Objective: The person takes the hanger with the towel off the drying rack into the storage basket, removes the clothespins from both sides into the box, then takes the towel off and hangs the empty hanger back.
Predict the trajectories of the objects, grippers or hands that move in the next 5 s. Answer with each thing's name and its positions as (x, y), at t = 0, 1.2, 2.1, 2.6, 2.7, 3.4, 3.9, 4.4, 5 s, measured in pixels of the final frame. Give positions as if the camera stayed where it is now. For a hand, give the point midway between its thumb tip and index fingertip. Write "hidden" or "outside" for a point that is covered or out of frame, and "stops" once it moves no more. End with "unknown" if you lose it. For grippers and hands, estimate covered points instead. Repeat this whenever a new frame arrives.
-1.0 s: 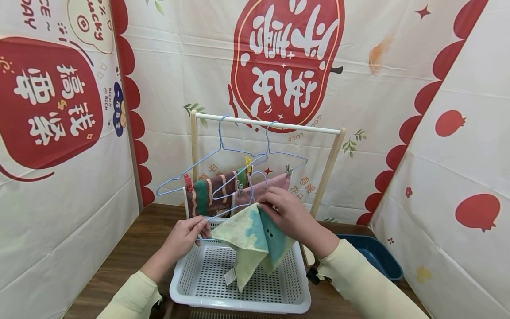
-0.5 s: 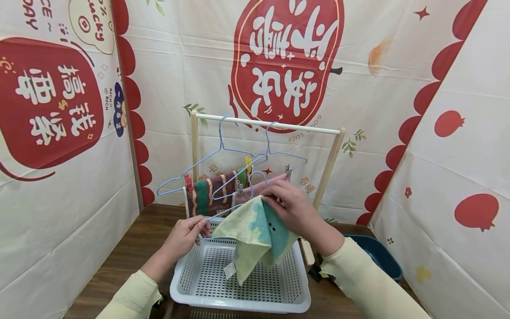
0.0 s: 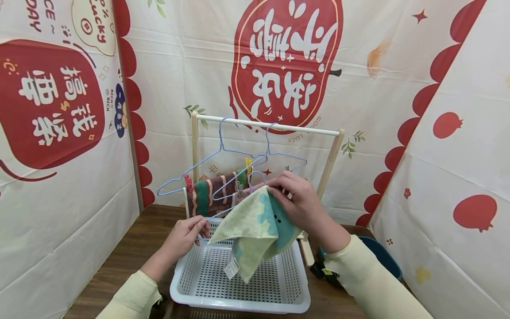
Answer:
light green towel with teal pattern: (257, 229) (257, 248) (243, 264) (237, 271) (237, 272) (241, 273) stops
blue wire hanger: (237, 204) (247, 205) (250, 211) stops
right hand: (275, 188) (270, 206) (258, 246) (258, 266) (259, 269) (263, 272) (282, 243) (299, 246) (300, 245)

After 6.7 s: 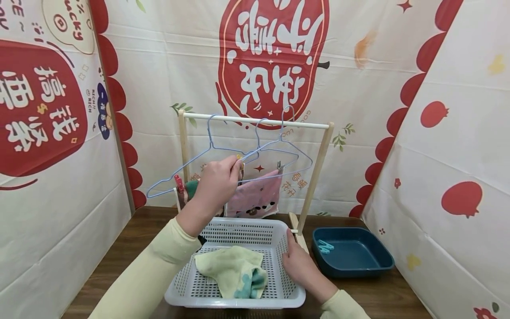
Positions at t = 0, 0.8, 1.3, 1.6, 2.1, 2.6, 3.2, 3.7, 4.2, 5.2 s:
blue wire hanger: (279, 155) (295, 165) stops
blue wire hanger: (257, 159) (257, 159) (257, 159) (257, 159) (257, 159) (257, 159) (257, 159) (257, 163) (254, 157) (240, 149)
grey clothespin: (232, 187) (232, 187) (232, 187) (232, 187) (232, 187) (232, 187) (232, 187) (233, 187) (231, 183) (214, 178)
left hand: (248, 168) (273, 177) (280, 179) (273, 182) (242, 170) (227, 175) (232, 181) (231, 184) (228, 179) (206, 171)

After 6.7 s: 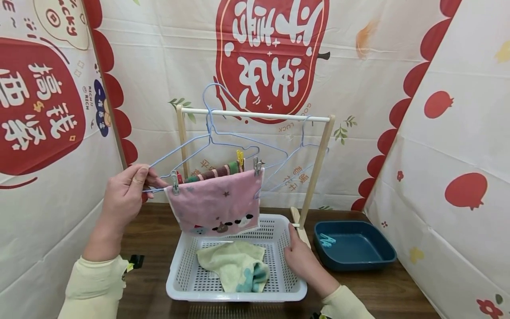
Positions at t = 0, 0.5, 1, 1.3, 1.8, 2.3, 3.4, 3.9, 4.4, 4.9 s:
blue wire hanger: (215, 149) (230, 170) (236, 183) (243, 190) (252, 197) stops
pink towel with stars: (217, 205) (227, 225) (232, 235) (235, 239) (242, 246) stops
grey clothespin: (257, 166) (269, 190) (274, 207) (280, 216) (286, 220) (286, 219) (285, 216) (286, 216) stops
grey clothespin: (175, 182) (188, 195) (192, 206) (197, 211) (208, 216) (210, 217) stops
left hand: (162, 173) (176, 187) (182, 197) (187, 201) (199, 206) (202, 207) stops
right hand: (296, 234) (296, 234) (296, 234) (296, 233) (291, 234) (295, 228) (294, 208) (290, 209) (292, 210) (295, 207)

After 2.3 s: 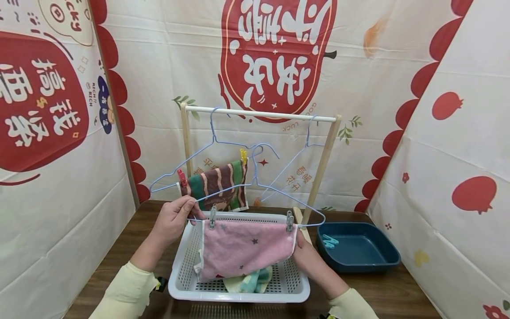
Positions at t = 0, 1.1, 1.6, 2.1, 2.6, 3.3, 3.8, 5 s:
grey clothespin: (290, 221) (289, 217) (289, 217) (289, 217) (292, 214) (321, 214) (334, 222) (331, 249)
right hand: (298, 229) (298, 210) (294, 210) (295, 211) (299, 208) (326, 199) (336, 206) (338, 247)

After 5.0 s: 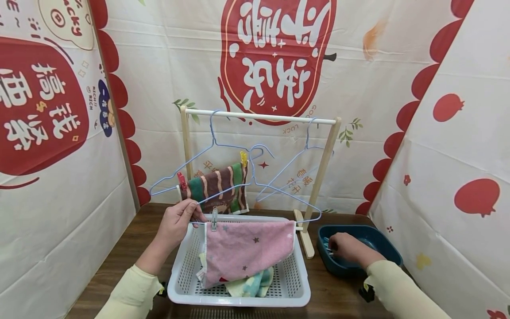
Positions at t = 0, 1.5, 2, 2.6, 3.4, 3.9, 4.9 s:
right hand: (339, 250) (336, 230) (318, 206) (255, 223) (223, 214) stops

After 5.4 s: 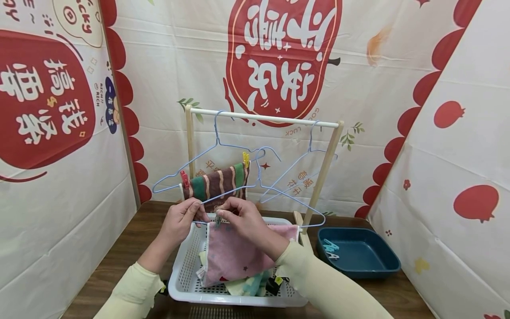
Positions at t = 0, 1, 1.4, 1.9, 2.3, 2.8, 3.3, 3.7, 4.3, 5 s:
grey clothespin: (218, 219) (238, 213) (261, 217) (297, 209) (319, 209) (330, 222) (339, 232) (341, 238) (344, 247) (345, 248)
right hand: (226, 213) (244, 217) (265, 220) (301, 212) (325, 212) (334, 225) (346, 234) (350, 241) (349, 243) unknown

